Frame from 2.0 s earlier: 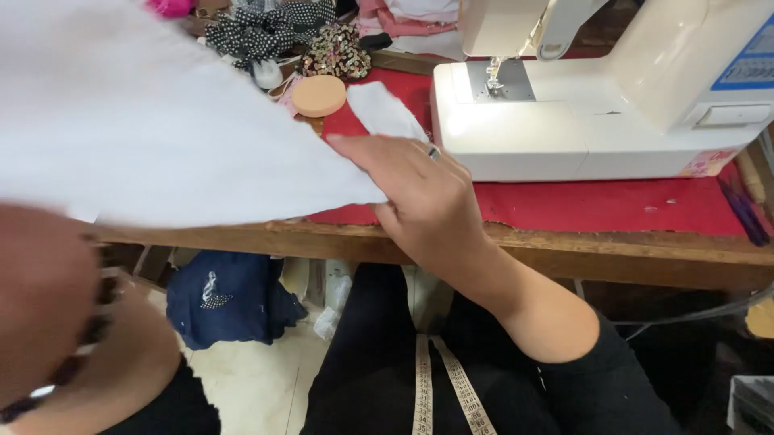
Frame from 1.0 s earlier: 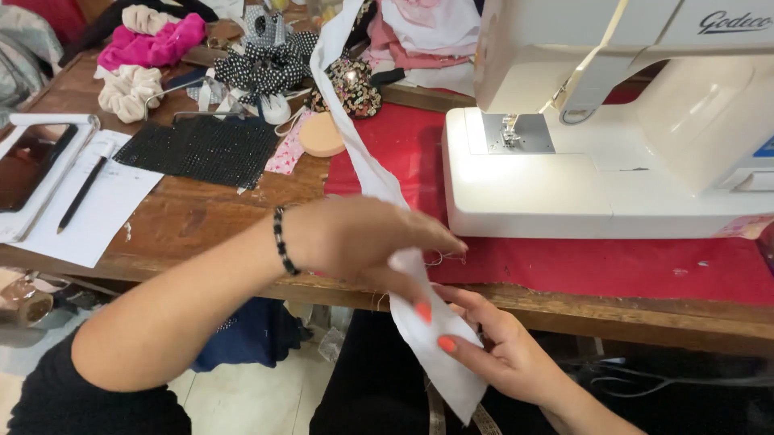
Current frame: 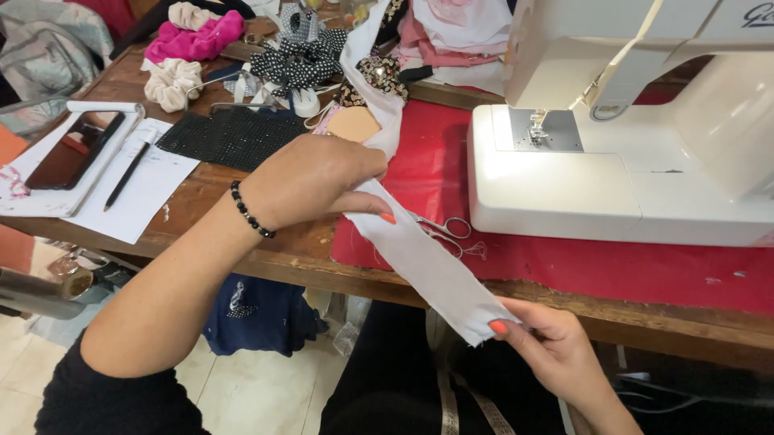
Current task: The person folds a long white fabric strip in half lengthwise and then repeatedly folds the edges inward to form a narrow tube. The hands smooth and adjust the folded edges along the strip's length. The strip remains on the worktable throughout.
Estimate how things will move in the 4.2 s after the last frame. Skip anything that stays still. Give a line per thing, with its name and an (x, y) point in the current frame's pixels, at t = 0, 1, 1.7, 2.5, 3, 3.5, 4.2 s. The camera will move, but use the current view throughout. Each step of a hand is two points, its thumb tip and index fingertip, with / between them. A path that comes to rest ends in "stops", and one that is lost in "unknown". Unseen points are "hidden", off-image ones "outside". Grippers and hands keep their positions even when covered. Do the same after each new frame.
long white fabric strip: (382, 145) (360, 136) (372, 138) (554, 311) (376, 166) (341, 142) (379, 147)
left hand: (390, 218)/(355, 185) (460, 236)/(455, 197) (453, 246)/(456, 237) (350, 169)/(346, 166) (357, 199)/(370, 202) (384, 187)/(381, 145) (376, 137)/(371, 127)
right hand: (498, 326)/(485, 299) (498, 208)/(487, 180) (472, 237)/(464, 200) outside unknown

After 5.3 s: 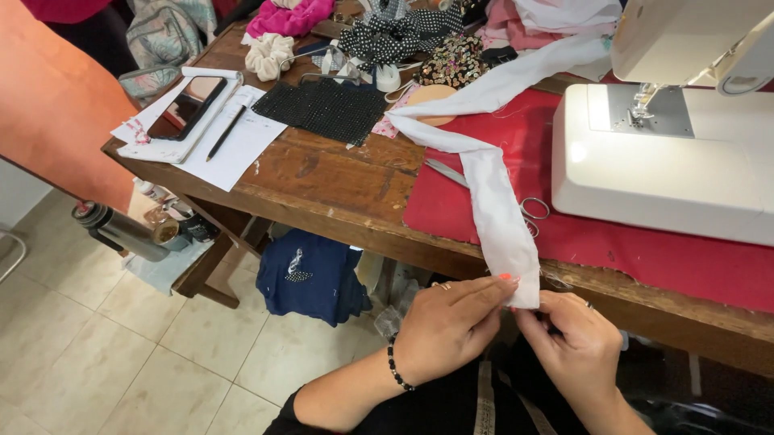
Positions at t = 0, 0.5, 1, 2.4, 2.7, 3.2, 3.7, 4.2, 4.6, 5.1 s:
long white fabric strip: (435, 137) (440, 124) (454, 128) (414, 169) (412, 167) (426, 165) (428, 165) (426, 159) (422, 158) (420, 161)
left hand: (494, 303)/(512, 284) (499, 306)/(519, 287) (527, 306)/(533, 304) (523, 320)/(519, 323) (512, 315)/(505, 309) (510, 319)/(493, 313) (521, 312)/(510, 308) (524, 309)/(533, 294) (511, 298)/(511, 300) (504, 301)/(505, 299)
right hand: (521, 306)/(522, 303) (524, 310)/(521, 308) (554, 302)/(544, 307) (533, 312)/(527, 307) (541, 314)/(532, 325) (535, 302)/(534, 295) (556, 309)/(543, 316) (546, 308)/(543, 306) (535, 296)/(538, 287) (545, 301)/(529, 310)

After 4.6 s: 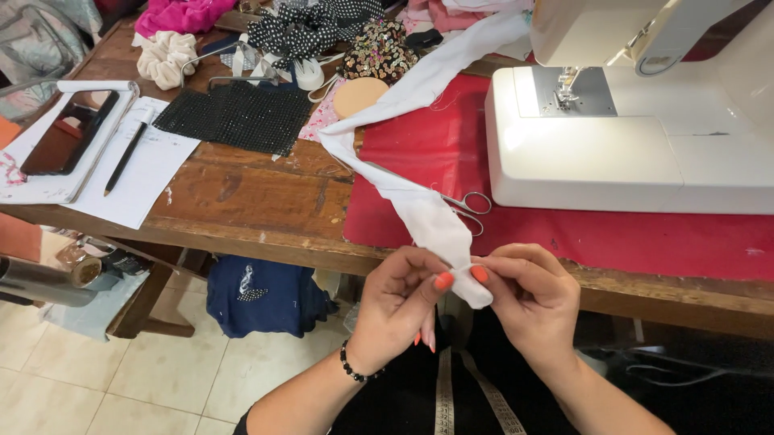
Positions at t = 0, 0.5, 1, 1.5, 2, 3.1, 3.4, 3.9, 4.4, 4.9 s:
long white fabric strip: (342, 151) (341, 155) (352, 146) (444, 83) (444, 101) (416, 96) (400, 111) (400, 109) (395, 118) (397, 108)
left hand: (450, 282)/(452, 283) (446, 284)/(447, 282) (428, 240)/(427, 244) (420, 80)/(426, 70) (421, 90)/(427, 91) (488, 130)/(489, 135) (493, 119)/(476, 119) (494, 120)/(479, 119) (501, 135)/(483, 130) (499, 118)/(478, 110)
right hand: (475, 274)/(476, 265) (482, 279)/(471, 289) (472, 242)/(470, 238) (453, 55)/(444, 63) (475, 109)/(478, 86) (528, 111)/(523, 105) (541, 140)/(545, 137) (534, 146)/(541, 131) (539, 148)/(544, 139) (536, 144)/(538, 131)

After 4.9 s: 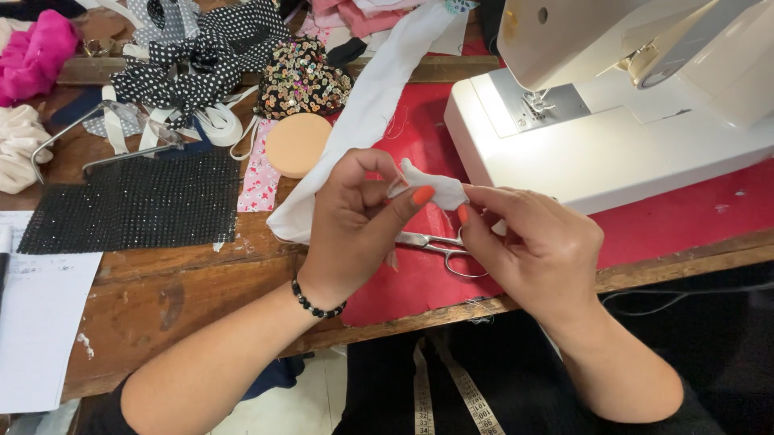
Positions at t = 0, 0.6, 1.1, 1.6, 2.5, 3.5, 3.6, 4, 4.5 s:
left hand: (421, 192)/(395, 185) (441, 205)/(422, 198) (434, 224)/(419, 225) (439, 240)/(420, 233) (436, 236)/(431, 249) (436, 230)/(432, 230) (439, 225)/(435, 226) (443, 233)/(426, 227) (433, 239)/(405, 258)
right hand: (468, 206)/(466, 193) (480, 206)/(476, 206) (468, 221)/(471, 220) (468, 224)/(471, 224) (462, 236)/(462, 228) (473, 235)/(470, 212) (462, 235)/(464, 221) (460, 227)/(460, 235) (474, 238)/(480, 238)

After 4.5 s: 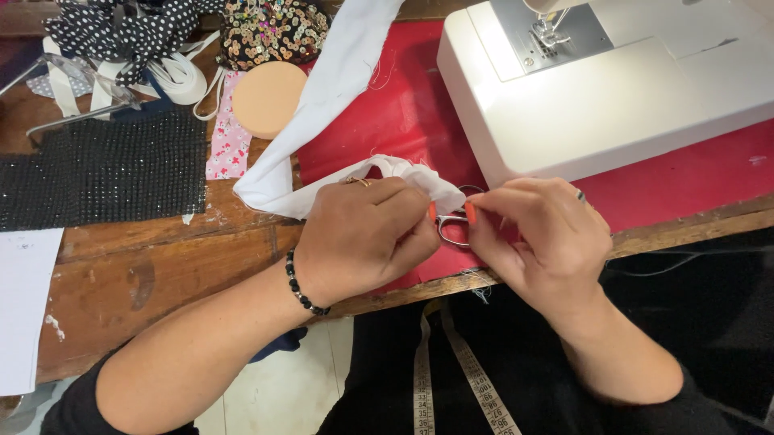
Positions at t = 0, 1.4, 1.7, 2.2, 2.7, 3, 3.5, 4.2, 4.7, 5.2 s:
long white fabric strip: (266, 186) (255, 171) (259, 173) (258, 177) (260, 179) (254, 181) (263, 176) stops
left hand: (425, 210)/(394, 232) (423, 171)/(433, 167) (437, 186)/(449, 180) (429, 187)/(437, 179) (412, 159)/(417, 157) (400, 144)/(406, 154) (417, 165)/(426, 162) (445, 225)/(442, 215) (442, 231)/(429, 229) (433, 219)/(412, 229)
right hand: (472, 207)/(478, 207) (483, 205)/(477, 195) (473, 194)/(476, 182) (479, 200)/(492, 197) (479, 253)/(494, 250) (507, 236)/(513, 220) (473, 221)/(466, 212) (476, 220)/(472, 213) (471, 224)/(470, 214) (466, 227)/(458, 215)

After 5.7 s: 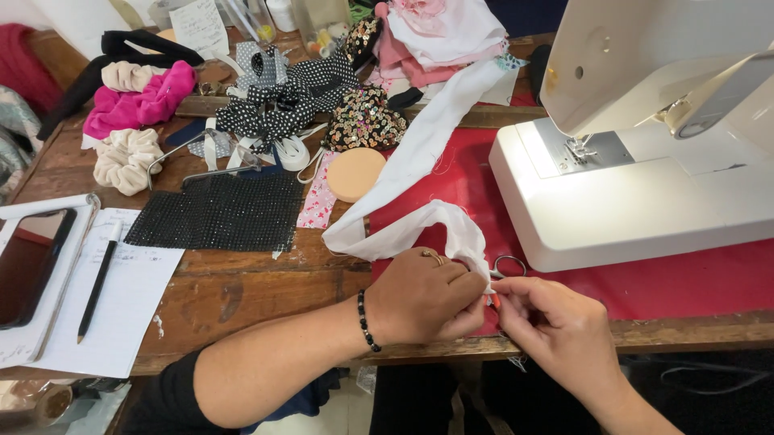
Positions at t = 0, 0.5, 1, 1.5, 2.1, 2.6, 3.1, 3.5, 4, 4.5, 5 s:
left hand: (478, 288)/(460, 293) (477, 289)/(456, 296) (478, 288)/(458, 293) (479, 288)/(462, 287) (482, 292)/(465, 295) (490, 318)/(496, 319) (470, 285)/(460, 268) (470, 256)/(459, 262) (464, 248)/(463, 250) (465, 259)/(452, 253) (485, 310)/(470, 311)
right hand: (502, 303)/(497, 288) (500, 302)/(495, 285) (500, 300)/(494, 283) (500, 299)/(495, 283) (516, 288)/(517, 286) (518, 310)/(509, 306) (500, 306)/(511, 308) (531, 307)/(534, 308) (533, 295)/(527, 275) (522, 289)/(517, 287) (506, 294)/(506, 299)

